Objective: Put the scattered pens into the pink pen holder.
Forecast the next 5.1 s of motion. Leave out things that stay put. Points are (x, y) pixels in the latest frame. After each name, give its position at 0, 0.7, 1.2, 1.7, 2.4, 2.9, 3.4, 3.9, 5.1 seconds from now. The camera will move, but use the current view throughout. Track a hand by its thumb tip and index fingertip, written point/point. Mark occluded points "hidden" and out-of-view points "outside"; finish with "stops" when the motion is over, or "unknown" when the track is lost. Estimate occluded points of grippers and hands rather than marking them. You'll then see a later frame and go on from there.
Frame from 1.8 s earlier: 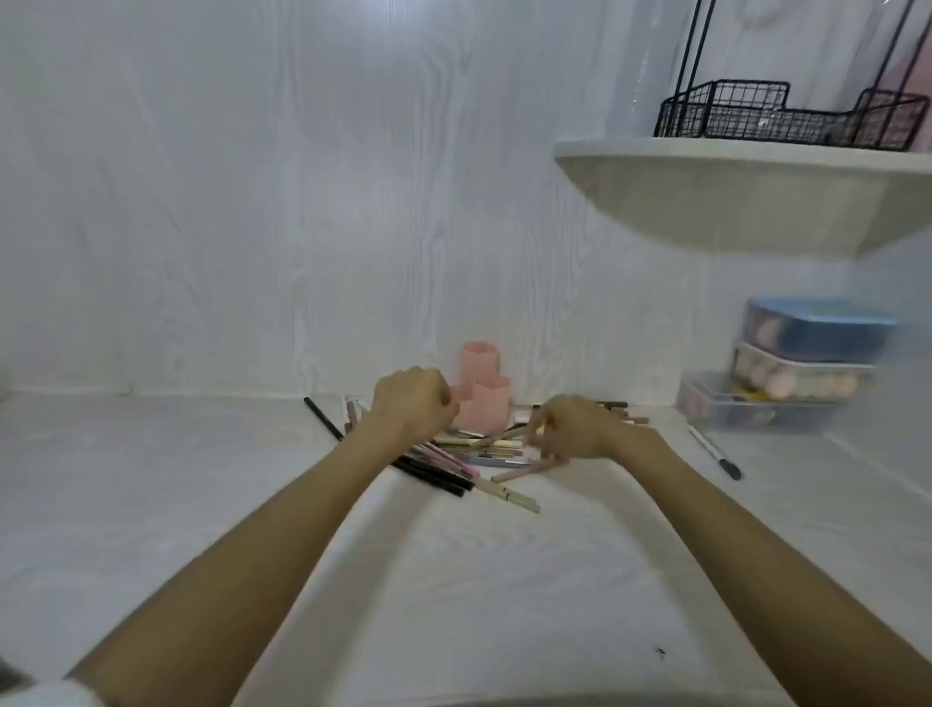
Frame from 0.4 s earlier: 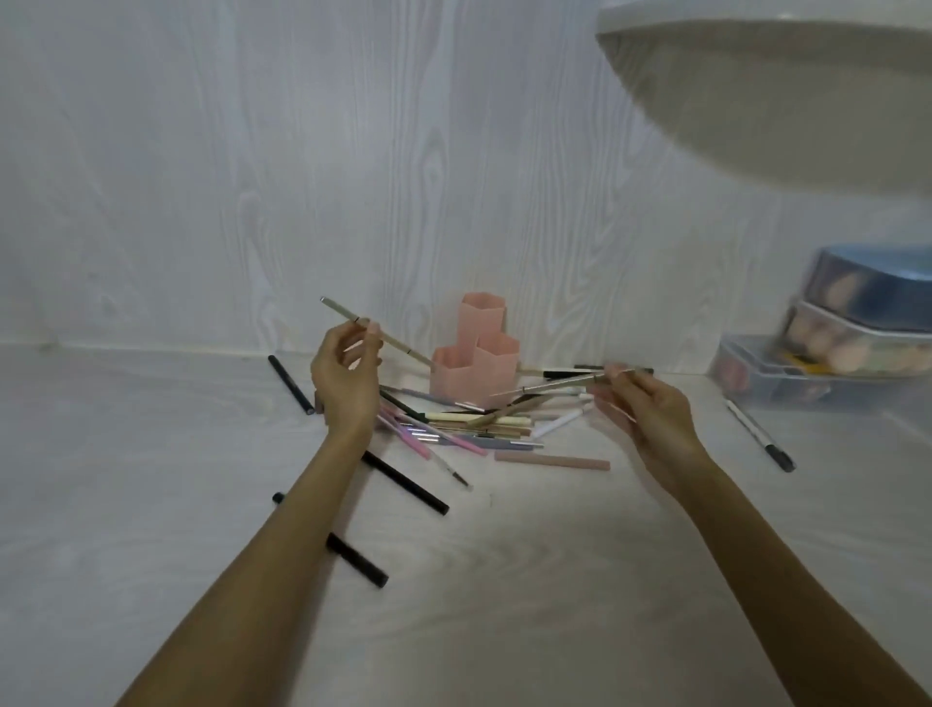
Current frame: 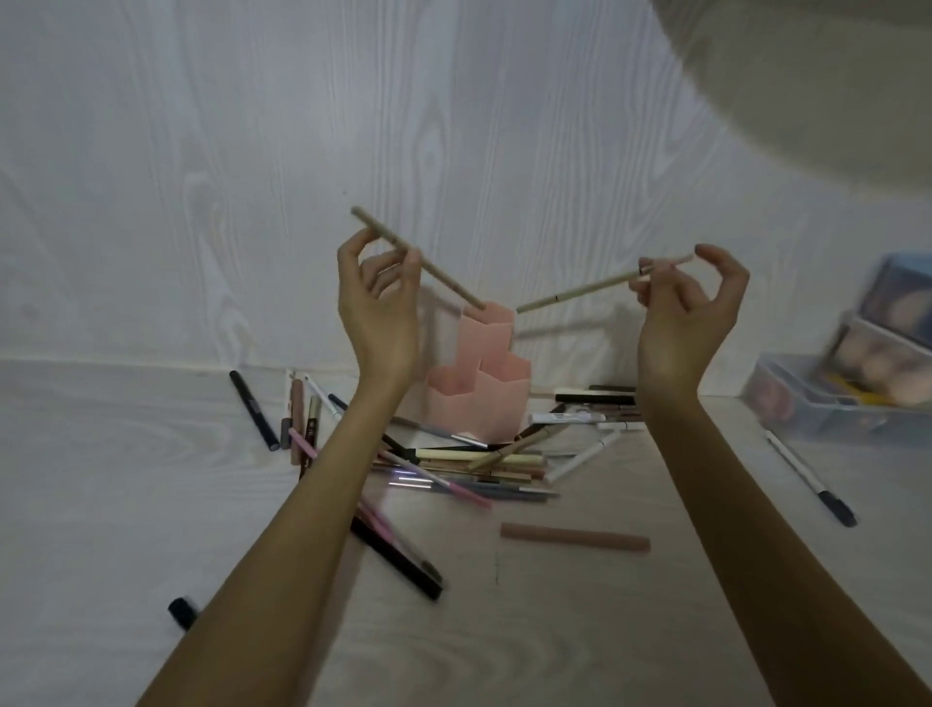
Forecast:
gold pen: (419, 258) (460, 302) stops
gold pen: (600, 284) (529, 273) (466, 298) stops
thick dusty pink pen: (575, 538) (575, 538) (575, 538) (575, 538) (575, 538) (465, 502) (458, 489) stops
short black pen: (184, 614) (184, 614) (184, 614) (184, 614) (365, 543) (441, 501) (428, 490) (415, 480) (383, 439)
long thick black pen: (393, 555) (393, 555) (393, 555) (393, 555) (410, 556) (355, 518) (365, 490) stops
pink makeup brush: (393, 539) (393, 539) (393, 539) (393, 539) (393, 539) (298, 484) (275, 504) stops
gold pen: hidden hidden hidden hidden (545, 469) (510, 466) (477, 464) (590, 408) hidden
left hand: (414, 255)/(382, 234) (420, 285)/(420, 264) (404, 288)/(418, 286) (455, 432)/(469, 390) (382, 567)/(389, 516) (482, 578)/(474, 485) (435, 497)/(442, 467) (435, 486)/(434, 461) (397, 440)/(397, 422)
right hand: (665, 263)/(697, 251) (542, 244)/(556, 227) (525, 454)/(528, 436) (526, 420)/(510, 402) (595, 652)/(621, 493) (501, 460)/(516, 418) (508, 450)/(500, 437) (567, 415)/(626, 358) (457, 505)/(461, 446)

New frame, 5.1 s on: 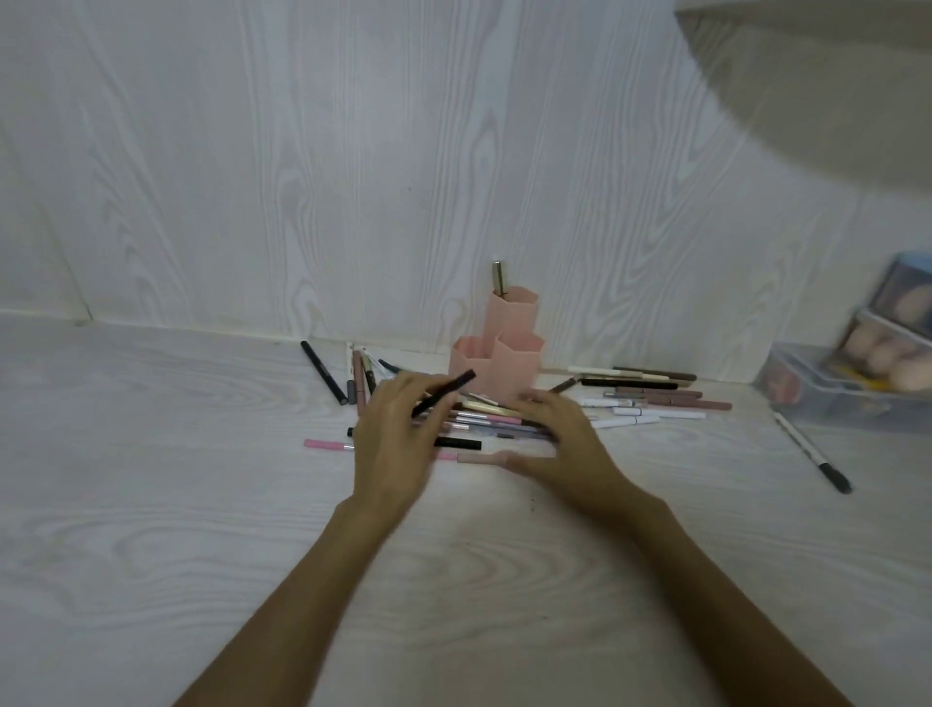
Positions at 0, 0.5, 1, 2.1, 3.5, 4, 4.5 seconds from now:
thick dusty pink pen: (488, 459) (488, 459) (488, 459) (558, 379) hidden hidden hidden
short black pen: (443, 392) (486, 232) (514, 293) hidden hidden hidden hidden
pink makeup brush: (349, 448) (349, 448) (349, 448) (457, 445) (426, 311) (501, 266) (503, 282)
left hand: (454, 393)/(453, 380) (475, 226)/(461, 221) (491, 342)/(485, 312) (449, 438)/(455, 430) (429, 323)/(427, 309) (509, 272)/(500, 269) (441, 525)/(437, 478)
right hand: (499, 452)/(502, 406) (510, 444)/(499, 417) (509, 443)/(499, 416) (555, 387)/(549, 360) (543, 424)/(542, 413) (547, 425)/(547, 415) (554, 424)/(552, 410)

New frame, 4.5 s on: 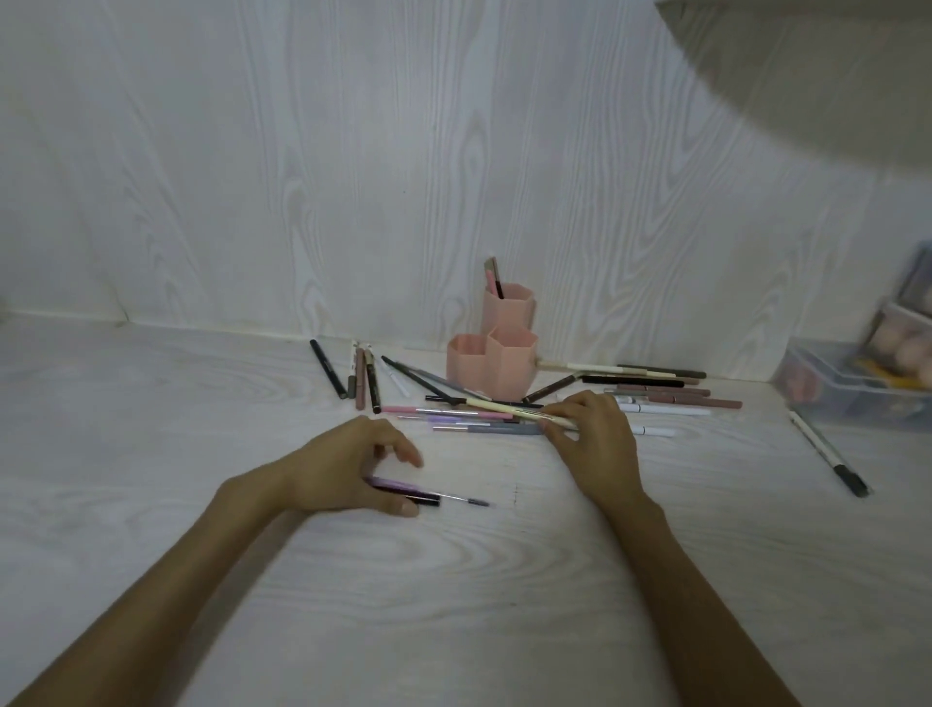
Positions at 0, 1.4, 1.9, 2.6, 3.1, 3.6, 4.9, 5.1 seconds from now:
long thick black pen: (400, 496) (400, 496) (400, 496) (400, 496) (400, 496) (400, 496) (434, 437) (434, 436)
pink makeup brush: (430, 413) (430, 413) (430, 413) (456, 420) (454, 382) (504, 246) (487, 283) hidden
thin purple brush: (427, 491) (540, 222) (532, 255) (524, 292) stops
grey and silver pen: hidden (462, 447) (462, 447) (496, 450) (541, 463) hidden (508, 433) (536, 455)
left hand: (418, 513)/(420, 469) (394, 409)/(394, 395) (399, 416)/(405, 410) (437, 429)/(433, 422) (418, 368)/(421, 363) (501, 206)/(491, 190) (418, 431)/(428, 421) (418, 430)/(429, 420)
right hand: (545, 420)/(544, 406) (591, 189)/(596, 181) (495, 309)/(498, 288) (495, 445)/(491, 424) (425, 485)/(405, 457) (489, 453)/(489, 417) (514, 436)/(501, 400) (521, 466)/(507, 430)

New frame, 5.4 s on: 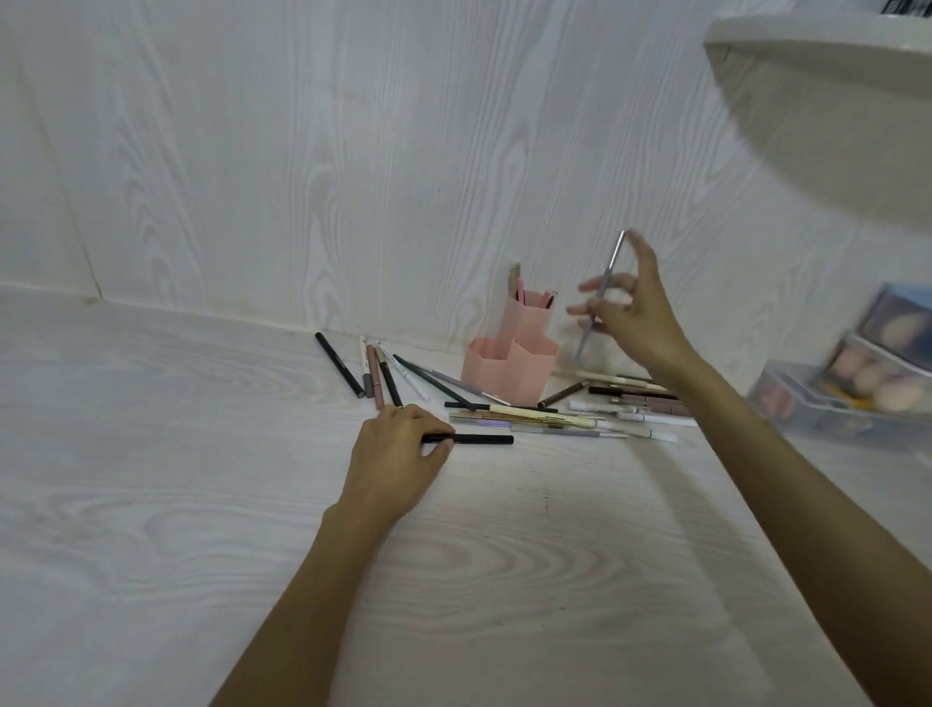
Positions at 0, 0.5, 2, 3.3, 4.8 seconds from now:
long thick black pen: (457, 437) (454, 438) (525, 333) stops
grey and silver pen: (568, 431) (568, 431) (562, 446) (525, 303) hidden
thin purple brush: (488, 424) (488, 424) (488, 424) (476, 427) (528, 278)
left hand: (448, 432)/(454, 421) (451, 432)/(452, 411) (531, 340)/(515, 289) (427, 421)/(436, 413) (545, 269)/(537, 258)
right hand: (592, 303)/(621, 233) (518, 314)/(520, 286) (545, 439)/(541, 434) (578, 329)/(576, 262) (560, 432)/(560, 426)

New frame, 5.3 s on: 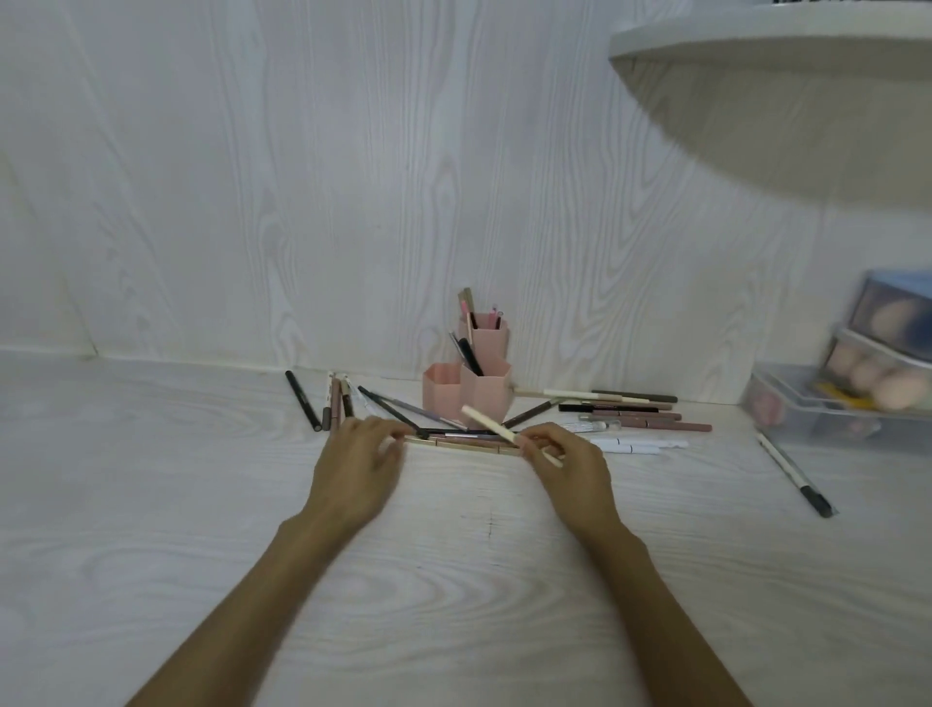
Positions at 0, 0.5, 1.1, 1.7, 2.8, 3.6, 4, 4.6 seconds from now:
cream pen: (510, 434) (525, 362) (464, 350) hidden hidden hidden hidden hidden
gold pen: (463, 445) (463, 451) (466, 453) (381, 292) (467, 304) hidden hidden hidden
slim rose pink pencil: hidden (467, 442) (467, 442) (467, 442) (530, 438) (493, 310) (508, 314) (508, 314)
grey and silver pen: hidden hidden hidden hidden (493, 462) (493, 462) (493, 462) (418, 322)
white pen: hidden hidden hidden (643, 475) (643, 475) (643, 475) (628, 494) (532, 455)
left hand: (398, 433)/(412, 425) (405, 444)/(415, 426) (410, 443)/(409, 442) (304, 293)/(310, 296) (317, 432)/(327, 423) (344, 436)/(362, 409) (434, 462)/(443, 429) (349, 325)/(355, 329)
right hand: (517, 438)/(514, 441) (545, 363)/(539, 361) (503, 367)/(504, 344) (520, 458)/(511, 440) (536, 440)/(538, 439) (481, 279)/(479, 273) (622, 520)/(619, 499) (537, 457)/(544, 440)

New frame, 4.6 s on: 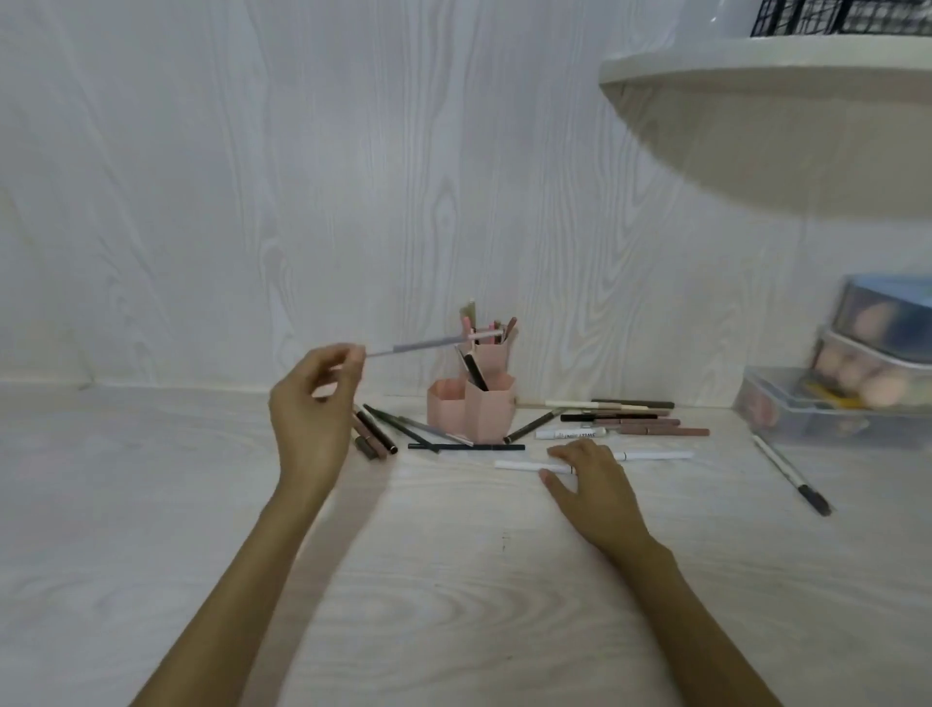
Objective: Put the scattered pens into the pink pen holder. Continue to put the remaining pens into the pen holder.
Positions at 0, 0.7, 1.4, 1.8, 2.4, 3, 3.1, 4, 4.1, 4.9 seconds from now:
pink pen holder: (478, 394) (478, 394) (496, 395) (485, 401) stops
white pen: (536, 466) (534, 458) (558, 437) (477, 369) (454, 399) stops
thin black pencil: (466, 446) (466, 446) (466, 446) (472, 457) (474, 464) (450, 269) (470, 292) (480, 337) stops
white pen: (648, 455) (648, 455) (648, 455) (648, 455) (647, 455) (550, 469) (551, 469) (523, 358) (490, 351) (454, 400)
black eyeliner pen: (305, 417) (305, 417) (305, 417) (305, 417) (305, 417) (305, 417) (305, 417) (311, 422) (314, 424) (339, 438)
left hand: (358, 347)/(365, 351) (476, 310)/(474, 290) (483, 411)/(485, 420) (424, 457)/(433, 437) (433, 458)/(438, 457) (452, 230)/(423, 206) (474, 250)/(457, 234) (366, 459)/(381, 443) (357, 457)/(377, 446) (336, 462)/(337, 447)
right hand: (543, 469)/(548, 451) (550, 459)/(548, 454) (584, 430)/(585, 430) (473, 383)/(477, 351) (626, 463)/(625, 444) (547, 466)/(542, 460) (547, 466)/(542, 460) (530, 344)/(544, 299) (493, 329)/(495, 295) (388, 461)/(394, 457)

